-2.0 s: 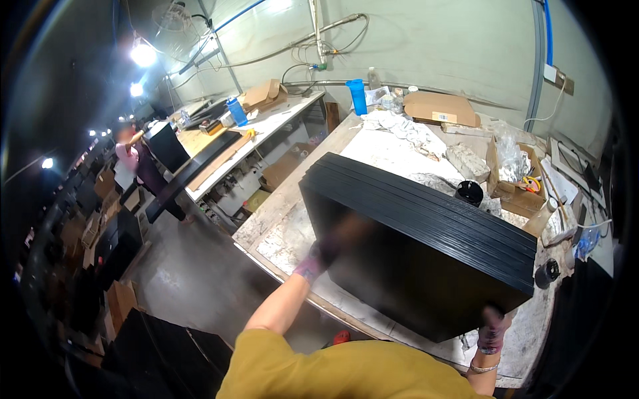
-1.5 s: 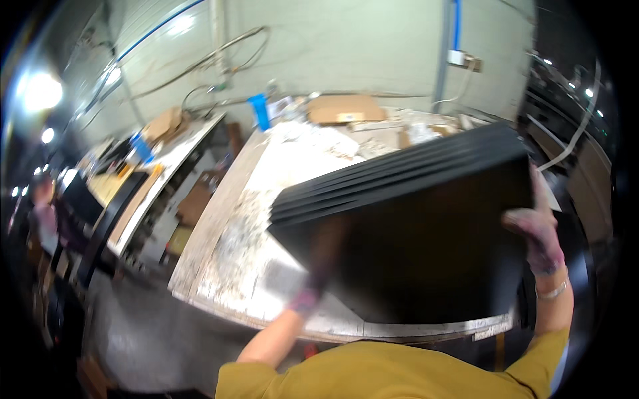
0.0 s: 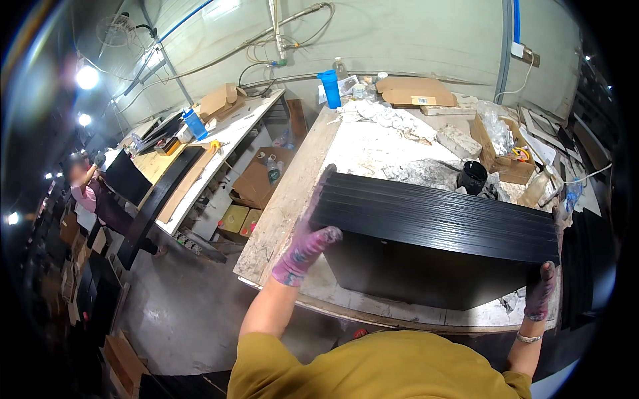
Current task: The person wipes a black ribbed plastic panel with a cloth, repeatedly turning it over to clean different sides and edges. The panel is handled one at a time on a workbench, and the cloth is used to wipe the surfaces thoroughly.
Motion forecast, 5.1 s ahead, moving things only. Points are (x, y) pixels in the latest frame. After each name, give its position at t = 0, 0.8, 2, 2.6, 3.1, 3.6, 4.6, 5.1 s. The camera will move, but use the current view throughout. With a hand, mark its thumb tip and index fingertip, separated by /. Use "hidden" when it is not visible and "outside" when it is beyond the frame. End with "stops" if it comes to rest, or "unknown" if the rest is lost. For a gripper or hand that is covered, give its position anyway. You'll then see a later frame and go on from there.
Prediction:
stack of black plastic panels: (431, 239) (405, 238) (412, 245) (409, 241) (407, 247) (417, 265) (405, 248) (407, 246)
stained grey wiping cloth: (511, 299) (511, 299) (513, 223) (412, 195) (372, 185) (334, 214) (337, 188) (335, 181)
left hand: (341, 229)/(326, 179) (275, 205)/(291, 180) (314, 229)/(309, 196) (357, 240)/(342, 175) (365, 239)/(351, 173) (385, 244)/(368, 197) (373, 237)/(366, 196) (371, 243)/(365, 194)
right hand: (547, 265)/(540, 264) (550, 251)/(545, 207) (526, 253)/(518, 231) (426, 216)/(401, 198) (390, 204)/(365, 186) (337, 238)/(319, 224) (328, 211)/(325, 195) (332, 210)/(328, 193)

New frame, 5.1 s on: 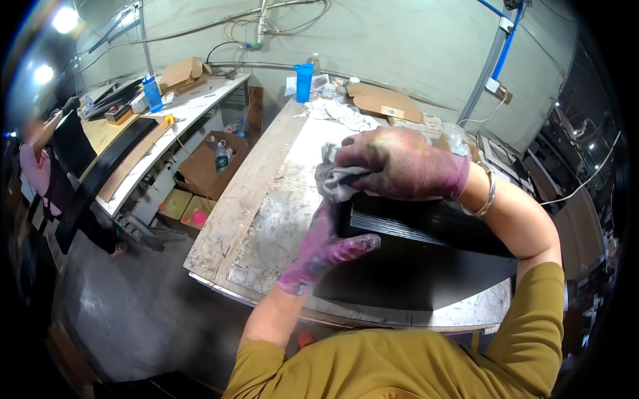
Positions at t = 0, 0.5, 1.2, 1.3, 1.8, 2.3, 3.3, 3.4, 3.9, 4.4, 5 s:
stack of black plastic panels: (414, 249) (414, 265) (418, 266) (417, 253) (405, 251) (419, 241) (389, 263) (395, 252) (423, 237) (452, 260) (443, 262)
stained grey wiping cloth: (337, 176) (351, 206) (346, 198) (391, 172) (405, 198) (469, 204) (519, 224) (533, 235) (485, 301) (546, 247) (513, 267)
left hand: (378, 245)/(371, 194) (366, 238)/(349, 184) (376, 253)/(357, 186) (376, 254)/(355, 184) (378, 242)/(353, 177) (380, 238)/(344, 160) (341, 214)/(323, 161) (331, 221)/(313, 161) (344, 250)/(344, 155) (432, 274)/(454, 200) (430, 275)/(447, 199)
right hand: (350, 207)/(343, 188) (385, 224)/(358, 193) (370, 217)/(344, 197) (405, 178)/(390, 163) (419, 228)/(402, 204) (466, 228)/(463, 205) (427, 220)/(418, 199) (462, 223)/(456, 207) (487, 230)/(489, 213) (523, 258)/(520, 241) (512, 251)/(513, 239)

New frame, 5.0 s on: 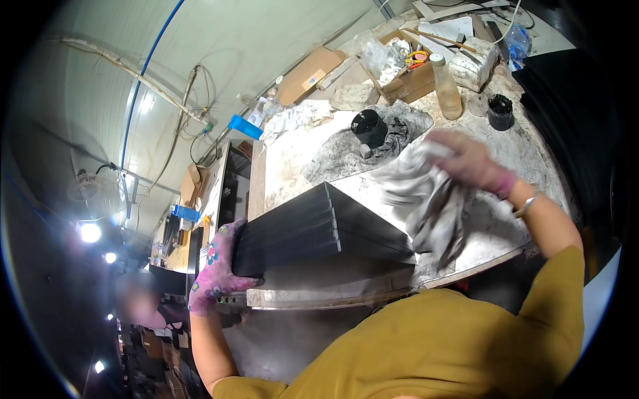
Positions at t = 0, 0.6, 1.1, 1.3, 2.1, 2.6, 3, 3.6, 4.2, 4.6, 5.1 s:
stack of black plastic panels: (310, 239) (326, 238) (319, 231) (323, 236) (329, 238) (326, 237) (327, 241) (323, 244) (327, 219) (317, 238) (321, 229)
stained grey wiping cloth: (427, 199) (467, 206) (468, 201) (468, 201) (468, 201) (468, 201) (468, 201) (468, 201) (460, 183) (343, 172) (391, 186)
clear bottle of yellowish liquid: (446, 90) (446, 90) (446, 90) (461, 83) (493, 146) (497, 144) (486, 126) (460, 97) stops
left hand: (265, 266)/(253, 206) (262, 270)/(243, 208) (263, 271)/(246, 205) (262, 274)/(245, 204) (270, 278)/(241, 210) (263, 273)/(244, 208) (267, 280)/(243, 214) (270, 277)/(245, 214) (273, 269)/(250, 208) (273, 274)/(249, 212) (274, 265)/(253, 208)
right hand: (438, 163)/(430, 142) (442, 203)/(440, 170) (471, 83)/(484, 59) (452, 74)/(453, 60) (474, 176)/(476, 161) (476, 176)/(480, 158) (457, 120)/(461, 103) (457, 101)/(471, 81) (453, 156)/(447, 132) (370, 198)/(362, 169) (386, 225)/(379, 209)

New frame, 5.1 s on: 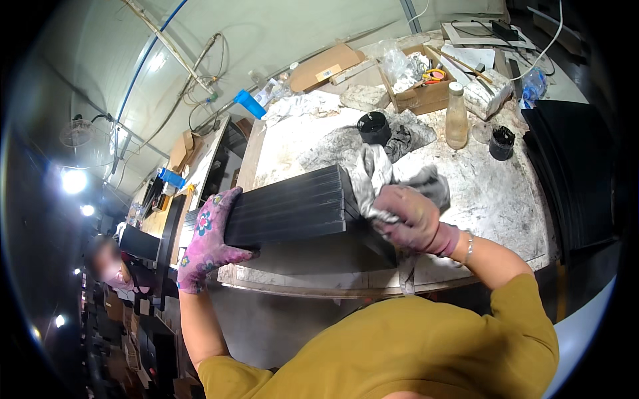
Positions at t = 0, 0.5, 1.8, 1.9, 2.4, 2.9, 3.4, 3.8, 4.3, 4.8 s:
stack of black plastic panels: (305, 221) (304, 224) (288, 229) (289, 228) (290, 227) (306, 217) (294, 217) (292, 220) (304, 216) (283, 227)
stained grey wiping cloth: (387, 185) (384, 206) (321, 202) (325, 200) (325, 199) (383, 200) (414, 217) (381, 197) (415, 204) (320, 245)
left hand: (251, 253)/(239, 191) (251, 252)/(236, 191) (252, 256)/(236, 192) (252, 256)/(236, 192) (252, 253)/(237, 189) (257, 251)/(240, 186) (250, 254)/(235, 188) (251, 251)/(235, 188) (250, 247)/(239, 183) (245, 235)/(227, 183)
right hand: (375, 223)/(372, 206) (373, 218)/(364, 203) (328, 258)/(325, 223) (332, 260)/(330, 224) (339, 236)/(323, 202) (345, 151)/(344, 133) (368, 236)/(366, 212) (357, 237)/(344, 210) (434, 186)/(428, 172) (296, 197)/(289, 184)

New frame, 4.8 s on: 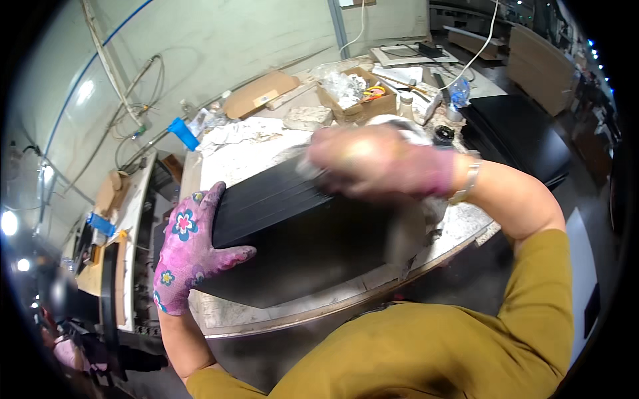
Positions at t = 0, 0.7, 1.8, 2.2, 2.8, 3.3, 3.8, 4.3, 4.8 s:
stack of black plastic panels: (295, 231) (266, 239) (274, 229) (280, 233) (303, 218) (313, 220) (327, 216) (327, 213) (326, 207)
stained grey wiping cloth: (404, 204) (365, 149) (381, 156) (383, 153) (415, 211) (431, 213) (440, 186) (420, 200) (408, 212)
left hand: (246, 251)/(216, 187) (252, 225)/(222, 168) (251, 222)/(225, 166) (251, 229)/(219, 172) (249, 254)/(218, 187) (259, 258)/(232, 182) (306, 247)/(282, 163) (306, 248)/(282, 166) (324, 235)/(293, 156)
right hand: (332, 180)/(324, 166) (268, 183)/(254, 164) (304, 178)/(282, 164) (291, 183)/(277, 173) (368, 132)/(362, 119) (417, 169)/(414, 154) (417, 150)/(419, 140) (412, 156)/(399, 144) (396, 183)/(392, 169)

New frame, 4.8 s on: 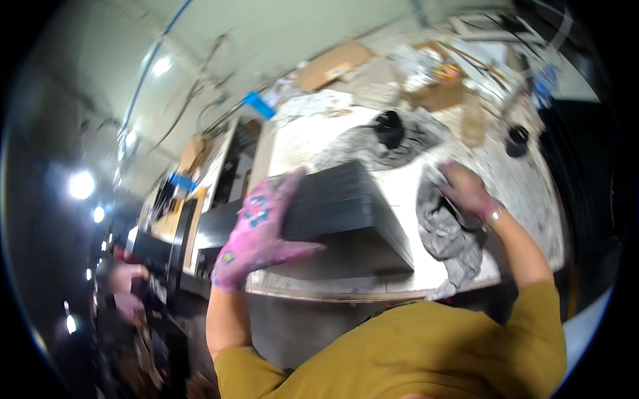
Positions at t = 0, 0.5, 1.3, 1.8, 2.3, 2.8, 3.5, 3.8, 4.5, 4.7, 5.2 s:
stack of black plastic panels: (324, 221) (296, 232) (299, 224) (298, 230) (324, 227) (344, 216) (332, 223) (326, 217) (327, 222) (327, 223) (329, 217)
small white sponge block: (380, 150) (380, 150) (380, 150) (380, 150) (380, 150) (380, 150) (371, 143) (399, 128) (392, 166) (393, 177) (390, 158)
left hand: (318, 246)/(299, 170) (219, 197)/(207, 167) (221, 265)/(211, 207) (179, 270)/(154, 205) (307, 258)/(298, 179) (308, 254)/(303, 175) (306, 265)/(299, 184) (308, 253)/(300, 176) (308, 255)/(299, 179) (310, 254)/(300, 178) (313, 244)/(302, 167)
right hand: (442, 189)/(442, 172) (363, 240)/(386, 143) (476, 208)/(466, 174) (373, 250)/(410, 166) (339, 254)/(376, 161) (425, 160)/(424, 152) (372, 144)/(365, 138) (404, 138)/(396, 103) (395, 182)/(392, 145) (395, 186)/(390, 150) (392, 174)/(392, 140)

